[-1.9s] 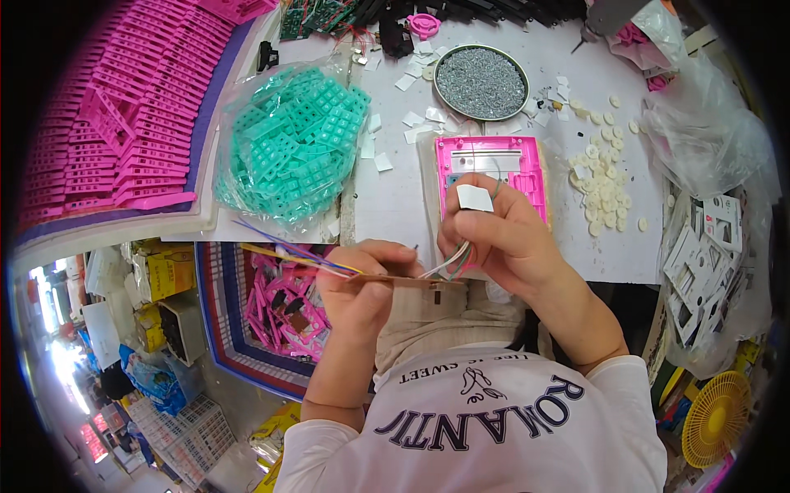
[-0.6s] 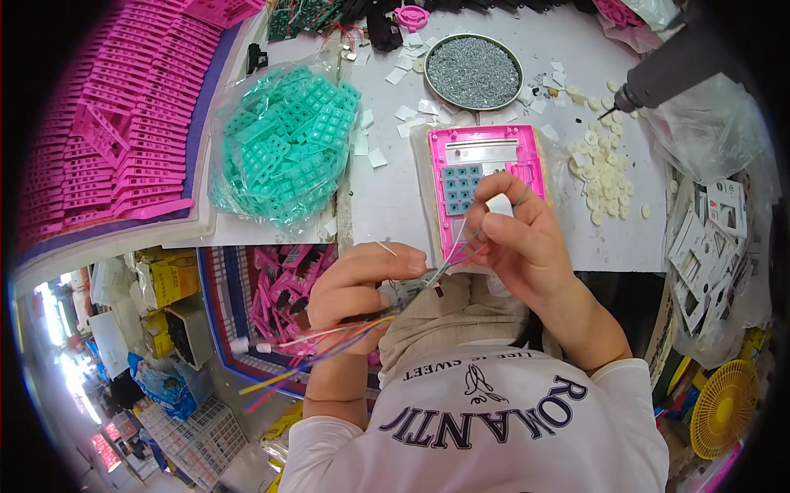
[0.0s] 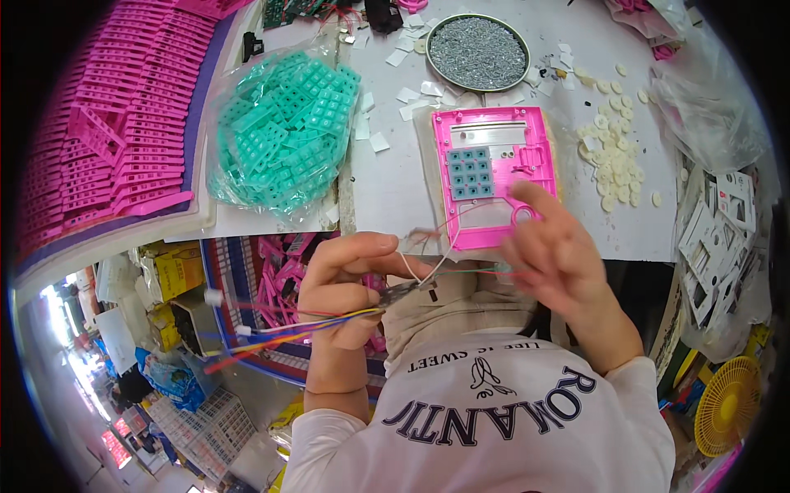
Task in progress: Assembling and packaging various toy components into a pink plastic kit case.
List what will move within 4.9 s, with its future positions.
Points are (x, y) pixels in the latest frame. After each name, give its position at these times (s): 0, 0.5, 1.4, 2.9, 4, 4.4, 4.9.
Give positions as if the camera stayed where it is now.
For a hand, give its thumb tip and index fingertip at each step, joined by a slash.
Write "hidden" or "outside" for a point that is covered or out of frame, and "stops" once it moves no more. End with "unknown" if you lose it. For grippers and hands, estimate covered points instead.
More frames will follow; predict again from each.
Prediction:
brown circuit board with colored wires: (397, 293) (461, 319) (489, 229) (478, 163) (476, 171) stops
gray electric screwdriver: (678, 38) (678, 38) (678, 38) (678, 38) (662, 135) (626, 127) (626, 96)
left hand: (384, 316)/(372, 299) (462, 329)/(463, 273) (472, 268)/(492, 240) (463, 195)/(466, 167) (493, 187)/(482, 188) (494, 196)/(484, 194) (477, 201)/(467, 197)
right hand: (557, 254)/(511, 191) (559, 341)/(561, 282) (493, 223)/(493, 206) (496, 227)/(486, 183) (625, 197)/(596, 109) (573, 220)/(555, 128) (538, 136)/(531, 87)

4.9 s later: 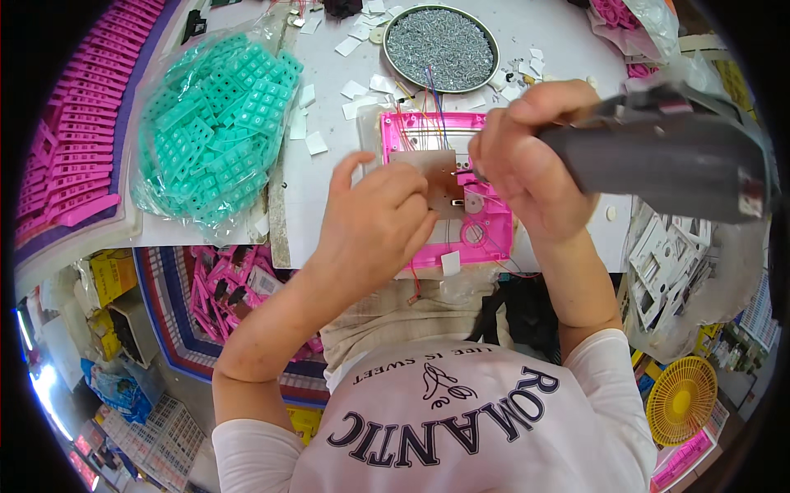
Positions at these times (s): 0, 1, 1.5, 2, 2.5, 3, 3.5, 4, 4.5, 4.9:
gray electric screwdriver: (648, 150) (659, 207) (618, 199) (599, 268) (634, 233) (598, 104) (552, 64) (565, 26) stops
small square board with white adhesive backing: (451, 263) (451, 263) (451, 263) (451, 263) (451, 263) (451, 263) (451, 263) (455, 256) (409, 220) (416, 220)
left hand: (425, 216)/(415, 211) (438, 209)/(436, 206) (418, 41)/(407, 42) (433, 85)/(412, 84) (419, 226)/(411, 221) (416, 245)/(408, 222) (417, 258)/(418, 229) (435, 264)/(438, 241) (397, 224)/(404, 216) (400, 234)/(406, 218)
right hand: (528, 171)/(527, 108) (608, 265)/(567, 161) (503, 238)/(489, 176) (427, 256)/(444, 221) (534, 301)/(499, 196) (424, 137)/(418, 107) (391, 151)/(397, 112) (526, 206)/(523, 163) (427, 230)/(422, 213) (427, 224)/(432, 217)

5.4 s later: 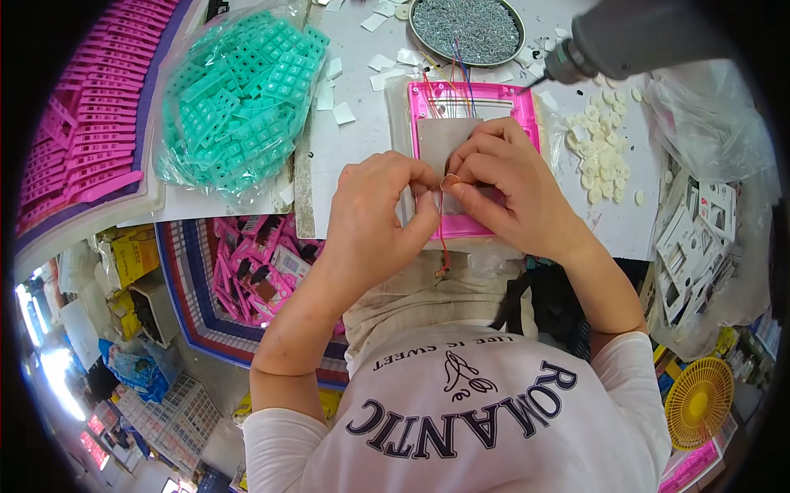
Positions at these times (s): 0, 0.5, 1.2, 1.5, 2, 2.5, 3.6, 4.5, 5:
small square board with white adhesive backing: (443, 189) (452, 185) (463, 199) (458, 208) (454, 206) hidden (435, 204) hidden hidden
left hand: (425, 194)/(429, 186) (441, 199)/(441, 189) (449, 203)/(454, 195) (459, 189)/(463, 187) (454, 189)/(464, 176) (445, 194)/(452, 183) (406, 166)/(396, 184) (487, 214)/(491, 203) (440, 180)/(454, 147)
right hand: (459, 193)/(463, 186) (468, 188)/(463, 168) (477, 199)/(475, 184) (471, 209)/(470, 198) (470, 211)/(463, 206) (459, 214)/(448, 203) (470, 230)/(442, 194) (516, 223)/(510, 196) (481, 277)/(481, 262)

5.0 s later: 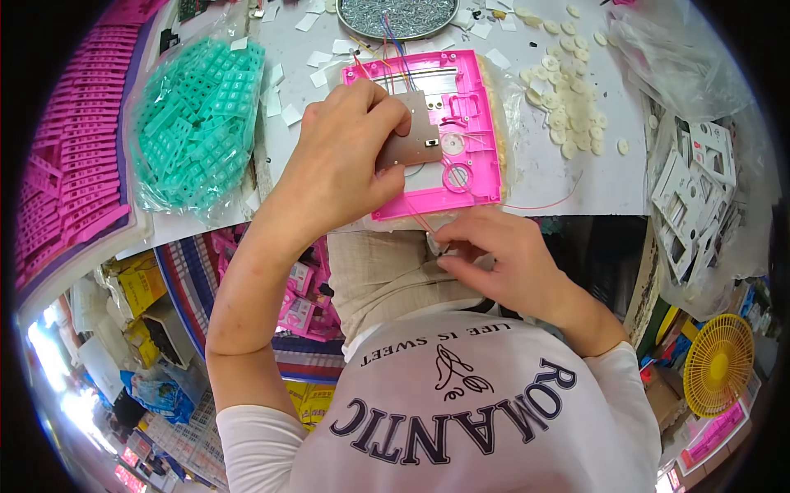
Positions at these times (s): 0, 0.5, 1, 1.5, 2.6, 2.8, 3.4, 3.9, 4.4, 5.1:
left hand: (391, 161)/(396, 125) (393, 158)/(408, 127) (388, 169)/(405, 129) (466, 237)/(485, 195) (347, 74)/(342, 62) (375, 70)/(374, 57) (354, 73)/(342, 64) (364, 66)/(362, 57) (413, 80)/(408, 73) (418, 99)/(421, 96)
right hand: (451, 254)/(446, 238) (488, 209)/(487, 191) (491, 200)/(494, 183) (491, 201)/(490, 185) (415, 124)/(390, 119) (452, 59)/(394, 39) (450, 82)/(443, 71) (447, 95)/(444, 87) (450, 98)/(451, 90) (460, 126)/(453, 110)

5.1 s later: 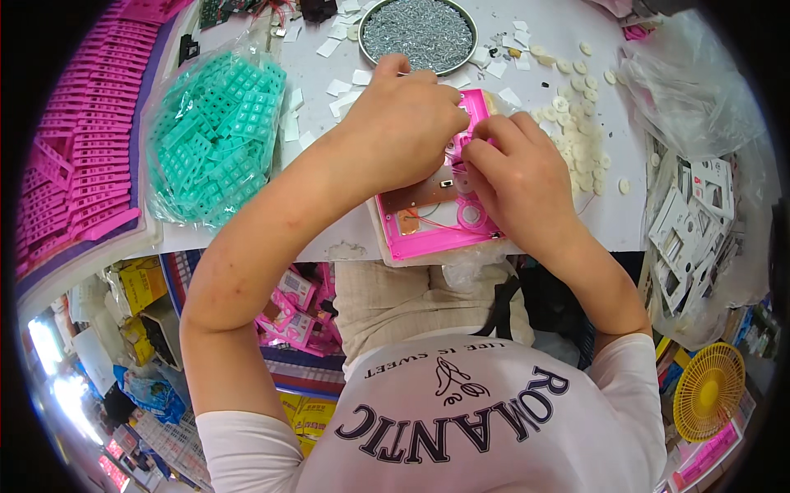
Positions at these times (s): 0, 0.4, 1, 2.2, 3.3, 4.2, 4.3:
left hand: (433, 137)/(436, 134) (450, 146)/(444, 138) (439, 136)/(435, 128) (437, 137)/(426, 129) (332, 92)/(324, 90) (404, 148)/(403, 138) (405, 150)/(405, 140)
right hand: (471, 167)/(466, 153) (472, 160)/(470, 147) (460, 148)/(461, 139) (470, 177)/(454, 147) (557, 135)/(549, 107) (443, 160)/(415, 127) (447, 156)/(417, 122)

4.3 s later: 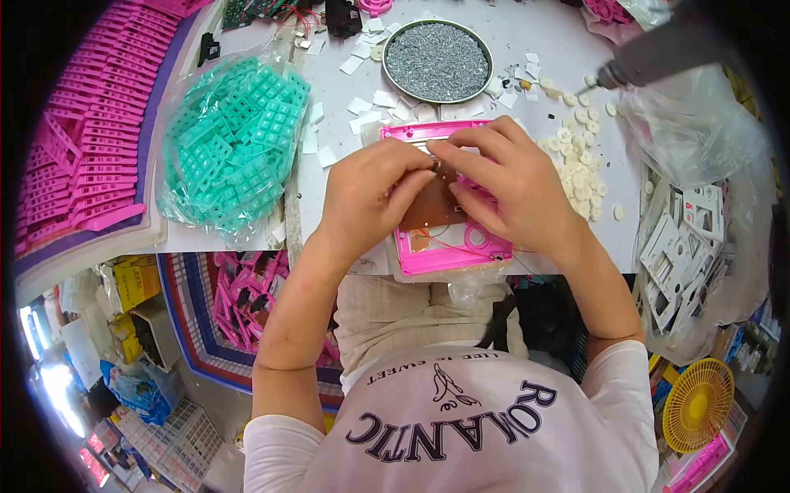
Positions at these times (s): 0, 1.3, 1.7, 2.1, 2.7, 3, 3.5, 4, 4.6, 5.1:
black plastic slot piece: hidden (435, 205) (459, 170) (454, 172) (449, 179) (444, 179) stops
left hand: (423, 172)/(424, 163) (408, 166)/(405, 160) (411, 160)/(408, 150) (433, 156)/(430, 145) (417, 181)/(427, 167) (425, 161)/(422, 156) (426, 162)/(423, 154) (433, 159)/(418, 160) (432, 158)/(419, 159) (431, 161)/(425, 154)
right hand: (462, 181)/(438, 147) (447, 216)/(440, 171) (469, 193)/(464, 135) (475, 192)/(457, 140) (476, 195)/(449, 161) (478, 192)/(452, 161) (475, 193)/(453, 153) (481, 193)/(452, 155) (479, 194)/(449, 158) (479, 189)/(452, 152)

